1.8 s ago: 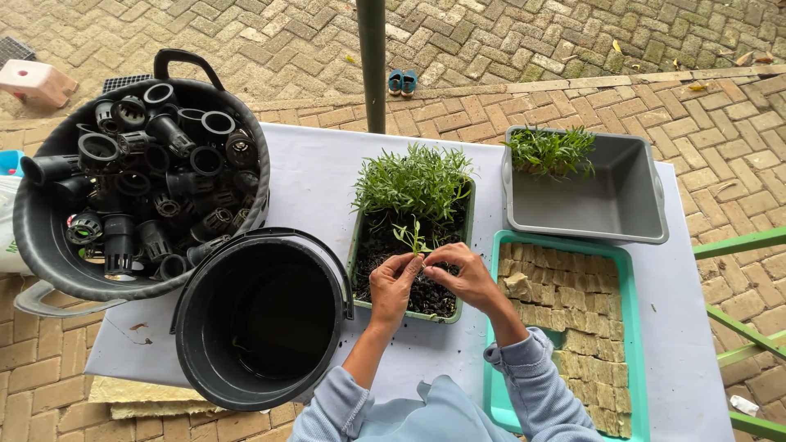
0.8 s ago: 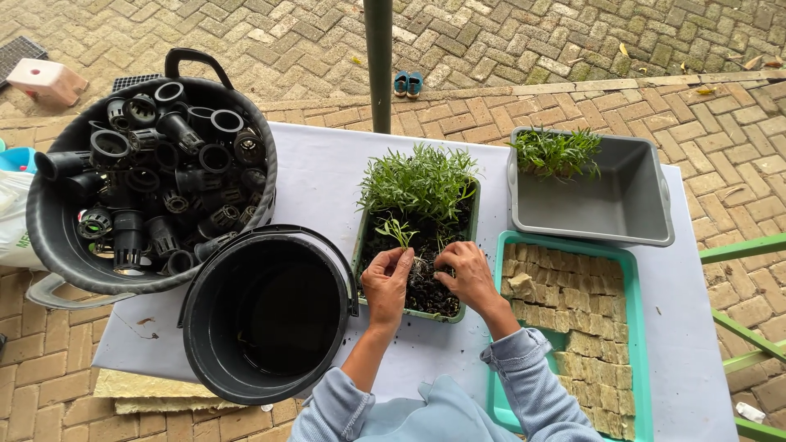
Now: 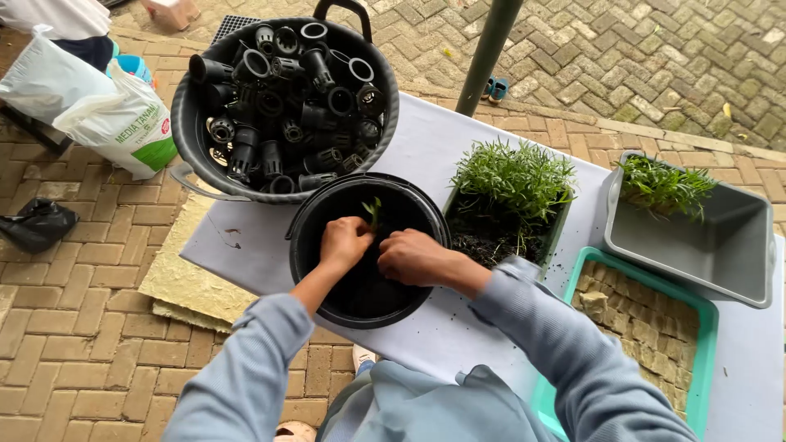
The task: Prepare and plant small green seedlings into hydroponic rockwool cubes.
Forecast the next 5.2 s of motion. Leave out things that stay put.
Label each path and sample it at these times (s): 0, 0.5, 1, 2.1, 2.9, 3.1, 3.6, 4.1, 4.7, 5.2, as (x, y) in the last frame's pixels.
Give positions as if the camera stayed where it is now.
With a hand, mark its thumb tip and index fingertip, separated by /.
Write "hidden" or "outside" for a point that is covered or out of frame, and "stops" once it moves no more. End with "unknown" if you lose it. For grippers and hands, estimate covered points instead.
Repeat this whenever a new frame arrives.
bunch of green seedlings: (372, 216) (384, 223) (396, 231) (392, 223) (497, 247) (493, 253) (485, 258) (488, 251) (494, 235) (507, 240)
left hand: (371, 227)/(366, 222) (390, 243)/(392, 242) (390, 243)/(389, 235) (400, 247)/(397, 236) (503, 264)/(500, 258) (497, 269)/(494, 262) (492, 275)/(487, 270) (496, 268)/(491, 265) (502, 253)/(503, 248) (508, 259)/(510, 253)
right hand: (388, 274)/(389, 270) (400, 263)/(399, 261) (410, 251)/(408, 246) (403, 240)/(405, 228) (534, 206)/(533, 203) (531, 194)/(532, 191) (533, 192)/(536, 187) (549, 191)/(548, 189) (513, 257)/(511, 247) (514, 262)/(510, 240)

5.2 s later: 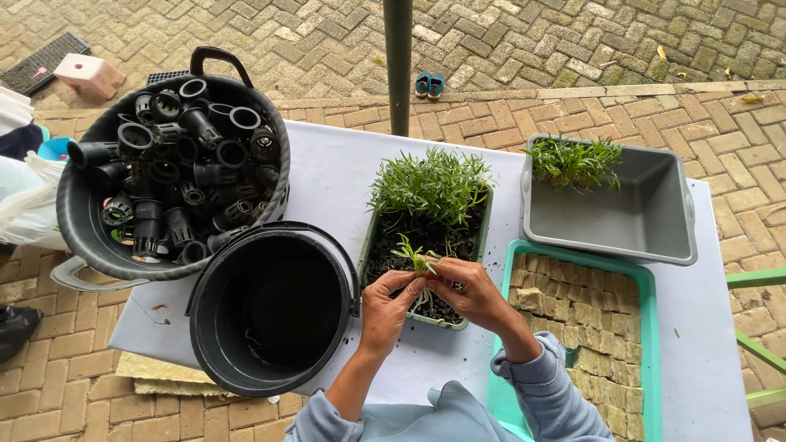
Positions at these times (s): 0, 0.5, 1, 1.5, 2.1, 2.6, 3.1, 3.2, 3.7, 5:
left hand: (423, 282)/(426, 273) (418, 282)/(417, 277) (415, 289)/(414, 285) (417, 287)/(416, 284) (414, 283)/(418, 278) (417, 287)/(423, 281) (416, 292)/(424, 286) (418, 295)/(423, 288) (418, 297)/(423, 291) (424, 298)/(423, 287)
right hand: (427, 285)/(419, 263) (441, 260)/(434, 236) (476, 193)/(478, 193) (483, 183)/(486, 186) (474, 214)/(471, 208) (430, 287)/(429, 282) (426, 290)/(422, 280) (425, 291)/(420, 281) (433, 288)/(428, 284) (421, 285)/(421, 277)

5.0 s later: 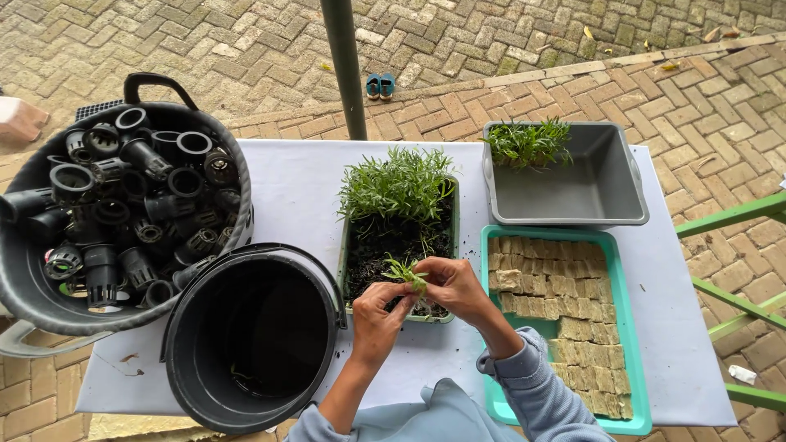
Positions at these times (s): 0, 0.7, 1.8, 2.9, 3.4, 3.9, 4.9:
right hand: (412, 284)/(410, 276) (445, 188)/(445, 183) (452, 238)/(444, 235) (426, 292)/(417, 282) (433, 287)/(425, 285) (433, 288)/(422, 287) (437, 224)/(431, 221)

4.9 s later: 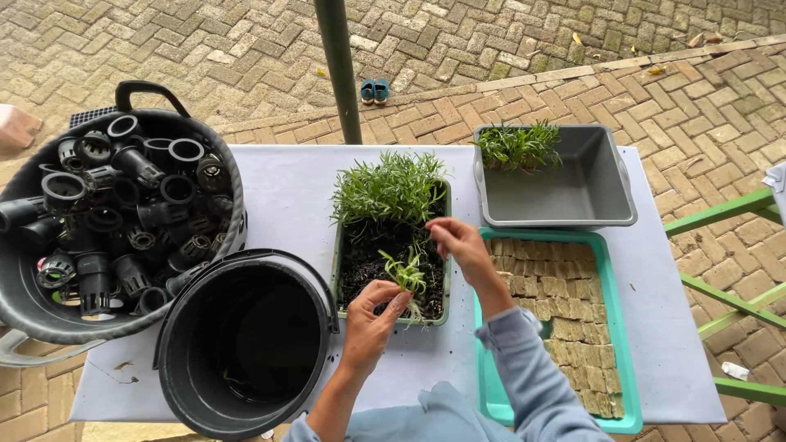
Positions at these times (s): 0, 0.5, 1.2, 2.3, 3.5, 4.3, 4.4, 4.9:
bunch of green seedlings: (407, 279) (394, 276) (395, 275) (368, 285) (322, 296) (342, 276) (348, 282) (336, 281)
left hand: (409, 296)/(411, 295) (402, 293)/(402, 294) (402, 293)/(404, 295) (375, 304)/(377, 302) (323, 325)/(324, 312) (331, 287)/(331, 278) (334, 289)/(334, 283) (332, 300)/(334, 288)
right hand: (434, 230)/(427, 227) (435, 186)/(436, 181) (440, 185)/(439, 185) (427, 263)/(430, 260) (333, 307)/(333, 297) (365, 326)/(362, 311) (379, 325)/(377, 312) (387, 327)/(387, 312)

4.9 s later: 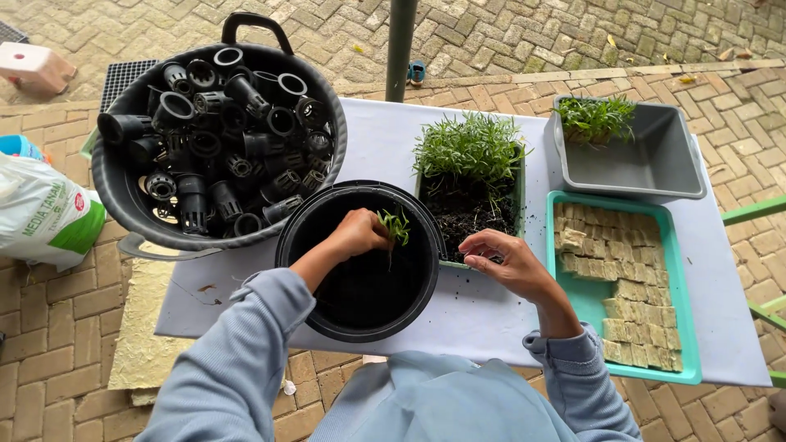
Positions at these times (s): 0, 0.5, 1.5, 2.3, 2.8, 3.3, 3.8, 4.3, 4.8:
bunch of green seedlings: (393, 230) (395, 232) (375, 233) (368, 226) (329, 220) (333, 219) (358, 222) (370, 222) (381, 222)
left hand: (389, 247)/(390, 236) (386, 245)/(388, 234) (380, 249)/(377, 239) (370, 242)/(365, 236) (335, 232)/(333, 227) (338, 230)/(337, 223) (361, 236)/(364, 230) (372, 236)/(375, 228) (378, 240)/(384, 230)
right hand: (465, 261)/(462, 249) (466, 263)/(463, 252) (389, 250)/(388, 248) (394, 266)/(401, 261) (407, 272)/(399, 265) (423, 275)/(419, 283) (391, 243)/(383, 239) (388, 239)/(385, 234) (389, 238)/(389, 235)

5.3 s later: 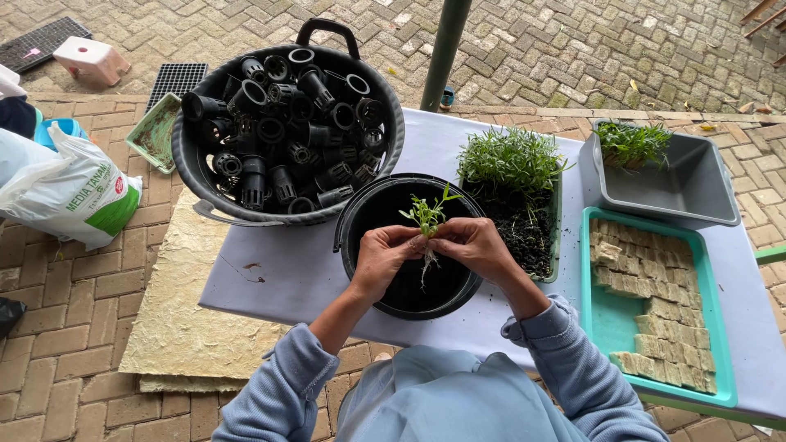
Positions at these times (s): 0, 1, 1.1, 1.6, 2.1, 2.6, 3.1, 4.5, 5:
bunch of green seedlings: (429, 222) (426, 222) (424, 222) (418, 203) (441, 207) (415, 200) (343, 228) (368, 231) (369, 231)
tan rockwool cube: hidden hidden hidden hidden hidden (575, 269) (577, 284) (415, 255) (407, 250)
left hand: (422, 238)/(426, 232) (430, 236)/(431, 230) (431, 236)/(432, 229) (423, 216)/(427, 208) (450, 223)/(451, 214) (421, 213)/(419, 205) (352, 240)/(346, 230) (373, 234)/(366, 228) (371, 236)/(367, 231)
right hand: (433, 243)/(430, 238) (433, 251)/(428, 234) (436, 251)/(433, 234) (462, 266)/(457, 249) (537, 271)/(539, 267) (580, 270)/(583, 268) (577, 291)/(589, 280) (410, 256)/(404, 261) (406, 261)/(399, 255)

